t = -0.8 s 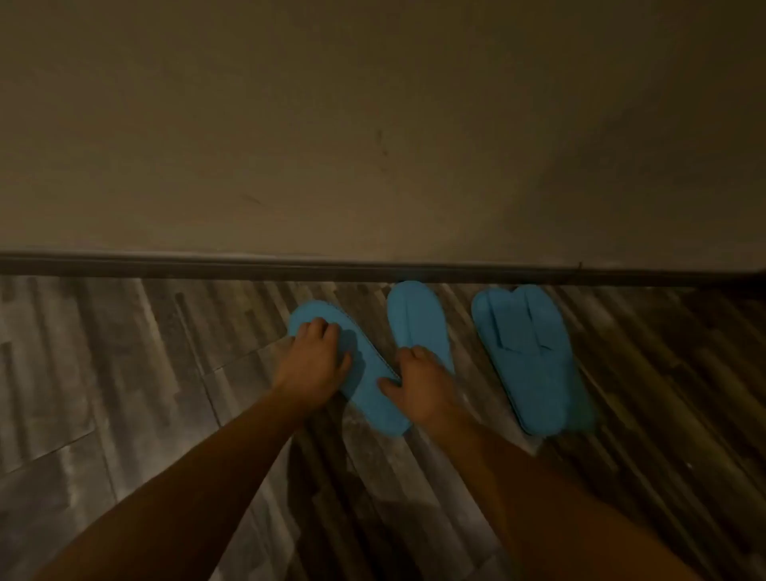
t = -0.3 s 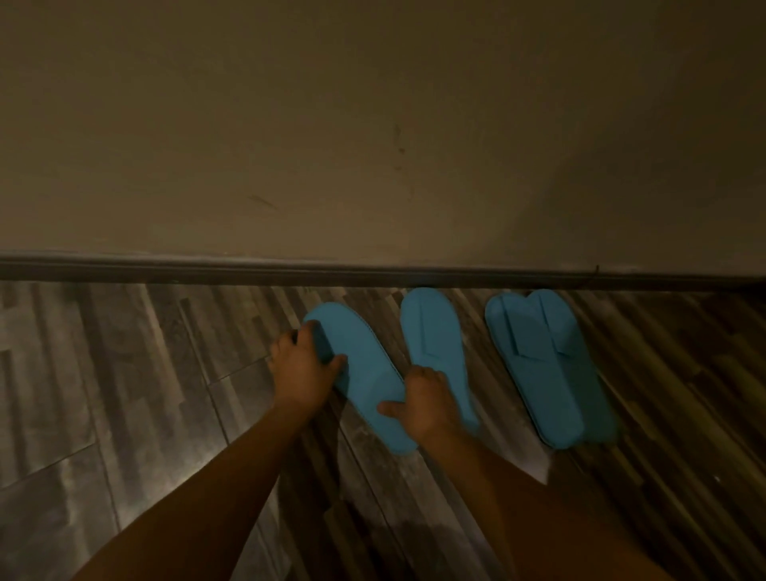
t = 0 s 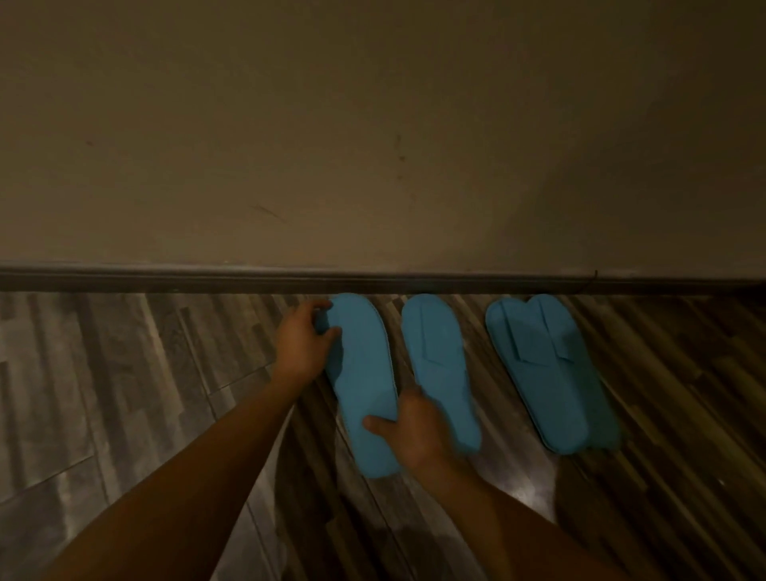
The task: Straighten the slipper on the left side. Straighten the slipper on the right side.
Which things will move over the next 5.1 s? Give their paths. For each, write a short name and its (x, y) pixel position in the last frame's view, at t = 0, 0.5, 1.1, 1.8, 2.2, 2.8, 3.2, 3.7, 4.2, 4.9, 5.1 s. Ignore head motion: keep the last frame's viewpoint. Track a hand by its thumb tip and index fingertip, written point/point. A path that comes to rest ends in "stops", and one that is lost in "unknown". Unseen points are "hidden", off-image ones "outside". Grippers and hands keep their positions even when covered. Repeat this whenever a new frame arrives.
blue slipper: (363, 383) (352, 382) (358, 384) (358, 384) (353, 384) (351, 378) (354, 370) stops
blue slipper: (440, 371) (440, 371) (445, 372) (416, 377) (411, 378) (409, 376) (413, 371) stops
blue slipper: (537, 375) (537, 375) (537, 375) (537, 375) (537, 375) (537, 375) (537, 375) (541, 374) (538, 364) (500, 372) (505, 373)
left hand: (339, 330)/(329, 307) (338, 328)/(330, 307) (421, 336)/(406, 343) (376, 339)/(372, 335) (369, 438)/(359, 354) (372, 426)/(361, 345) (469, 350)/(444, 293) (563, 397)/(528, 344) (554, 389)/(519, 335) (515, 390)/(489, 338) (525, 390)/(501, 335)
right hand: (362, 417)/(394, 400) (345, 410)/(385, 399) (439, 414)/(468, 411) (407, 424)/(435, 415) (400, 442)/(407, 361) (394, 435)/(404, 356) (543, 395)/(553, 334) (562, 414)/(581, 388) (550, 398)/(562, 391) (513, 400)/(531, 396) (565, 400)/(578, 366)

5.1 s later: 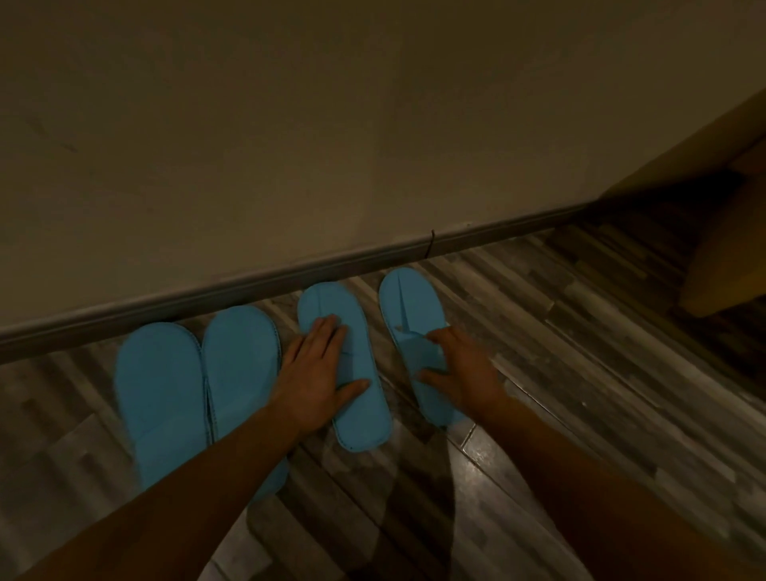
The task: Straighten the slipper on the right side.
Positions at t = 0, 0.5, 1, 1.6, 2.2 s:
blue slipper with creased strap: (421, 345) (419, 344) (413, 340) (412, 340) (403, 347)
left hand: (369, 379)/(343, 324) (380, 416)/(364, 323) (389, 408)/(371, 318) (392, 402)/(370, 316) (207, 485)/(195, 378)
right hand: (417, 375)/(427, 335) (436, 405)/(421, 327) (428, 401)/(414, 324) (423, 400)/(411, 322) (263, 470)/(255, 370)

